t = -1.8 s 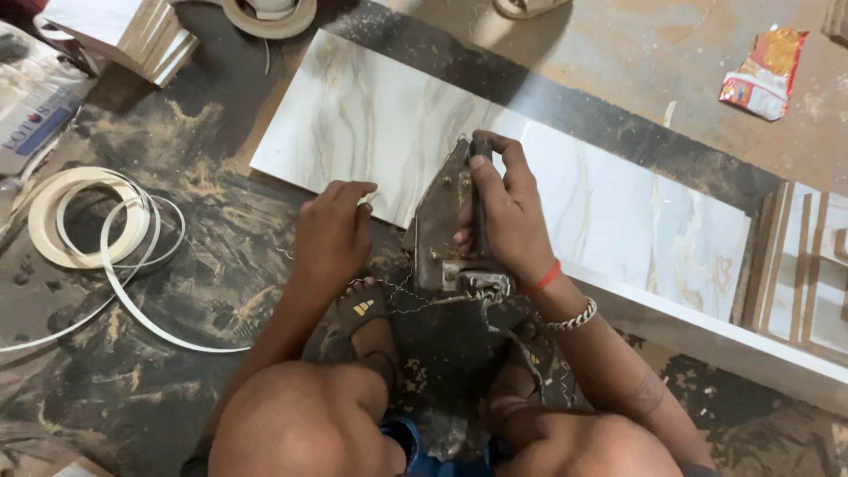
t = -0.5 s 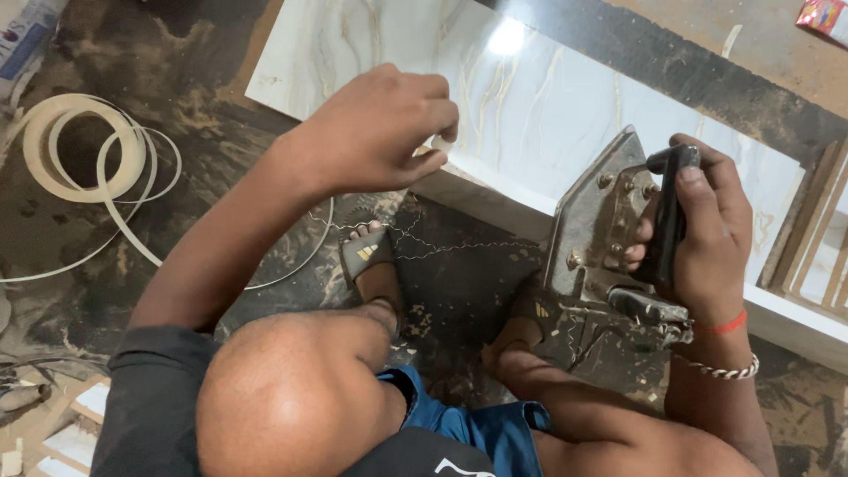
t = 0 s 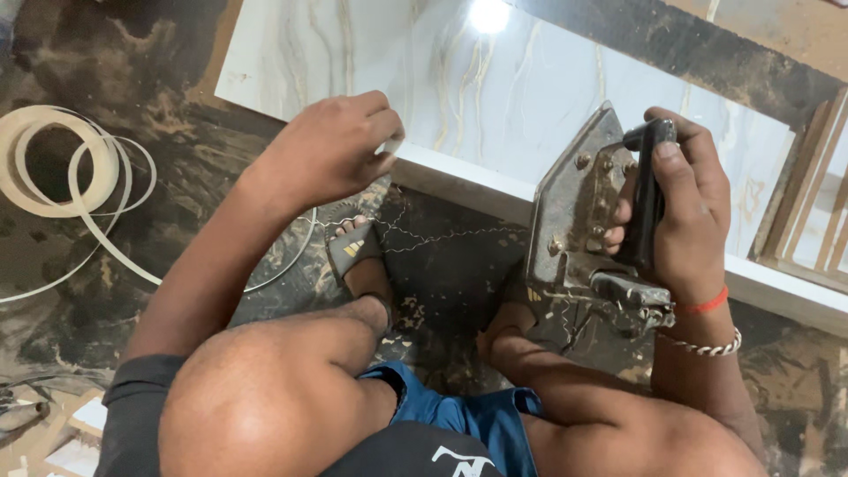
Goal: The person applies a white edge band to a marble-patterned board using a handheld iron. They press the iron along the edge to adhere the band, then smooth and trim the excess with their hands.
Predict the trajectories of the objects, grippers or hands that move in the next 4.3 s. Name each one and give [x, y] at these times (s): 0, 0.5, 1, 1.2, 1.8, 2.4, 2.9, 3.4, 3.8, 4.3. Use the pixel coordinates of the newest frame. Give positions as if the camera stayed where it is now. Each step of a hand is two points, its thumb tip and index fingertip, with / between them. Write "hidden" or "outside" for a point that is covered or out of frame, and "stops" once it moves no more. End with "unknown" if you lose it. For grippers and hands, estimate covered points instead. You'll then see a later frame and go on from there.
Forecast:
metal clothes iron with black handle: [599, 219] [473, 174] [373, 153] [384, 153] [474, 179] [667, 232] [747, 255] [807, 443] [674, 431] [762, 438]
long marble-patterned board with white edge band: [749, 291] [693, 270] [691, 271] [697, 271] [682, 268] [704, 266] [655, 254] [695, 283] [739, 292] outside
left hand: [391, 151]/[387, 138] [417, 169]/[412, 149] [419, 157]/[422, 141] [416, 160]/[419, 139] [407, 163]/[404, 130] [433, 165]/[447, 156] [455, 176]/[469, 167] [526, 201]/[523, 205] [551, 216]/[564, 204] [578, 214]/[587, 223]
right hand: [667, 149]/[645, 119] [534, 98]/[521, 71] [432, 68]/[426, 41] [433, 71]/[426, 45] [520, 91]/[507, 71] [744, 168]/[727, 140] [834, 207]/[816, 183] outside [729, 401]/[705, 400] [704, 292]/[764, 257]

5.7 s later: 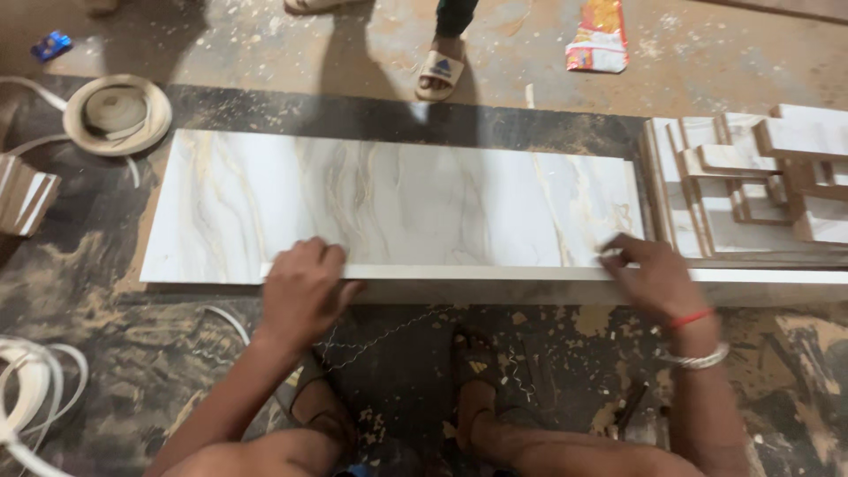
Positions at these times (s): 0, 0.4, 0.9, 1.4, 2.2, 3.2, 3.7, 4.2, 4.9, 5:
long marble-patterned board with white edge band: [603, 289] [598, 284] [529, 295] [495, 295] [564, 297] [573, 286] [554, 290] [536, 299] [548, 297] [551, 295]
left hand: [362, 287]/[336, 264] [320, 279]/[297, 258] [330, 260]/[308, 246] [323, 246]/[301, 206] [337, 276]/[331, 242] [446, 256]/[437, 228] [431, 274]/[413, 231] [362, 273]/[334, 215] [444, 270]/[432, 252] [444, 273]/[431, 261]
right hand: [602, 262]/[609, 251] [683, 229]/[685, 256] [433, 251]/[438, 193] [192, 289]/[223, 196] [457, 273]/[475, 201] [466, 219]/[468, 181] [405, 264]/[411, 194] [699, 238]/[703, 225] [418, 221]/[423, 176] [432, 195]/[412, 161]

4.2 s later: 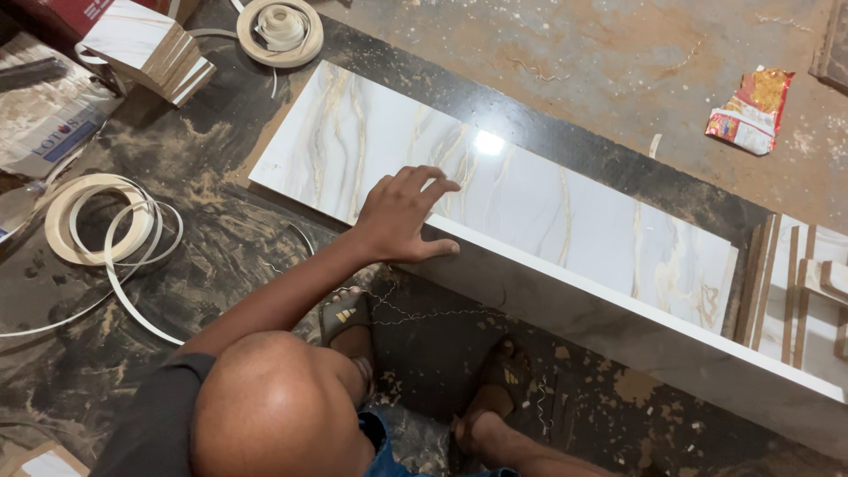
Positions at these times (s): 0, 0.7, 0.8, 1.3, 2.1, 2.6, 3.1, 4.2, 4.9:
long marble-patterned board with white edge band: [623, 342] [629, 346] [631, 345] [644, 360] [626, 337] [618, 337] [613, 337] [482, 277] [413, 242]
left hand: [459, 250]/[455, 188] [532, 279]/[525, 257] [529, 282]/[519, 265] [449, 264]/[432, 221] [504, 267]/[518, 226] [511, 292]/[522, 258] [445, 252]/[447, 184] [433, 235]/[430, 227] [403, 220]/[394, 204]
right hand: [803, 356]/[811, 345] [528, 224]/[547, 184] [561, 204]/[548, 167] [547, 299]/[577, 235] [609, 272]/[615, 248] [516, 216]/[526, 185] [699, 356]/[750, 308] [573, 316]/[590, 302] [484, 263]/[513, 261]

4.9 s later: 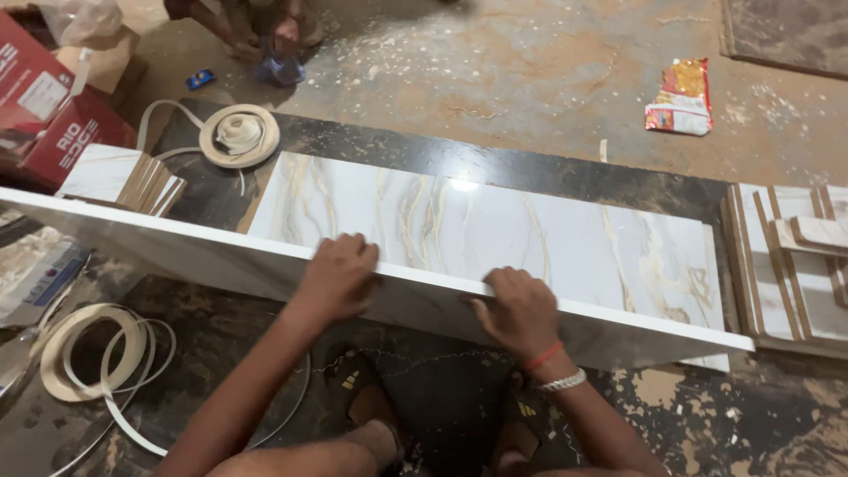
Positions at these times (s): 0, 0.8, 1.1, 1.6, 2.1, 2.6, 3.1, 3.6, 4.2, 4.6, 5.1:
long marble-patterned board with white edge band: [391, 298] [387, 287] [422, 298] [476, 309] [456, 296] [451, 290] [497, 290] [496, 286] [477, 285] [476, 283] [421, 282]
flat dark metal scraper blade: hidden hidden hidden hidden [594, 411] [720, 363] [707, 341] [733, 322] [750, 316] [746, 314] [757, 321]
left hand: [377, 280]/[365, 267] [506, 284]/[507, 268] [518, 298]/[525, 285] [586, 310]/[586, 292] [585, 311]/[576, 289] [586, 311]/[573, 288] [612, 300]/[610, 280] [610, 296]/[610, 275] [616, 299]/[618, 276] [620, 300]/[622, 277] [565, 294]/[572, 260]
right hand: [464, 302]/[490, 293] [535, 305]/[556, 269] [563, 381]/[566, 350] [589, 419]/[602, 427] [582, 407]/[598, 405] [724, 355]/[723, 345] [706, 319]/[706, 309] [717, 310]/[721, 303] [722, 308]/[729, 300] [723, 311]/[727, 311] [654, 300]/[652, 302]

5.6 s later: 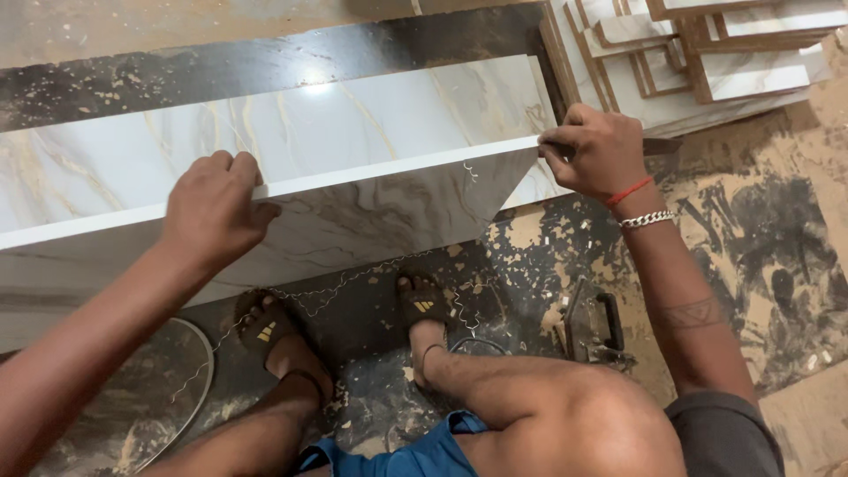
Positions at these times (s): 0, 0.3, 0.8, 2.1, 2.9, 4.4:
long marble-patterned board with white edge band: [252, 245] [181, 254] [133, 259] [327, 244] [367, 242] [371, 235]
flat dark metal scraper blade: [647, 147] [589, 134] [527, 141] hidden hidden [536, 175]
left hand: [272, 210]/[248, 185] [268, 201]/[251, 187] [257, 191]/[263, 183] [318, 237]/[304, 221] [322, 228]/[307, 213] [209, 261]/[192, 246]
right hand: [540, 150]/[544, 145] [487, 154]/[491, 152] [443, 163]/[448, 168] [561, 176]/[557, 167] [540, 165]/[542, 170] [433, 193]/[444, 193]

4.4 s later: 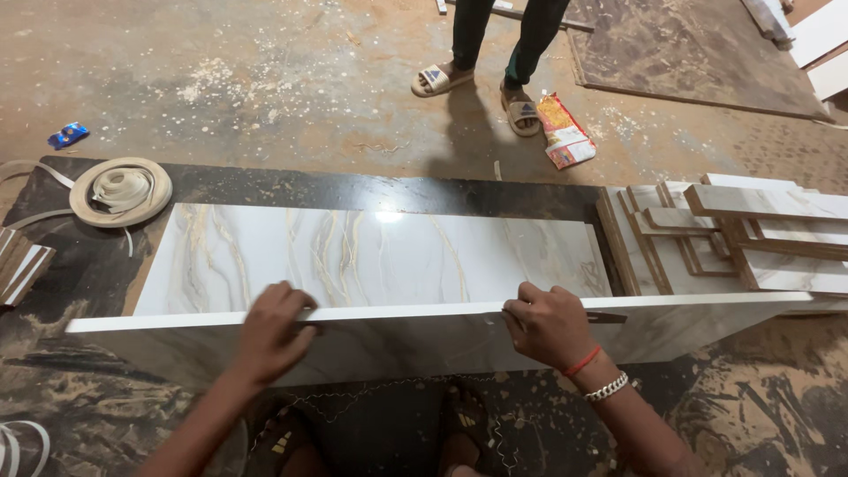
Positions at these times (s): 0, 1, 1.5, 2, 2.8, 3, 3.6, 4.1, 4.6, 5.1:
long marble-patterned board with white edge band: [444, 339] [537, 342] [527, 350] [578, 343] [568, 328] [563, 332] [531, 335] [524, 340] [496, 339] [493, 339]
flat dark metal scraper blade: [596, 317] [516, 319] [574, 333] [581, 329] [558, 309] [550, 314] [434, 324] [474, 312] [426, 313] [350, 311]
left hand: [314, 328]/[307, 313] [388, 329]/[385, 315] [285, 359]/[280, 340] [353, 335]/[345, 319] [334, 324]/[321, 302] [334, 324]/[324, 303] [332, 328]/[320, 306] [283, 317]/[267, 305] [257, 295]/[274, 301] [257, 294]/[273, 298]
right hand: [505, 314]/[514, 316] [443, 324]/[448, 330] [482, 331]/[489, 331] [504, 324]/[502, 324] [477, 309]/[477, 316] [469, 308]/[475, 316] [357, 323]/[364, 325] [387, 307]/[395, 314] [351, 317]/[355, 319] [264, 315]/[272, 312]

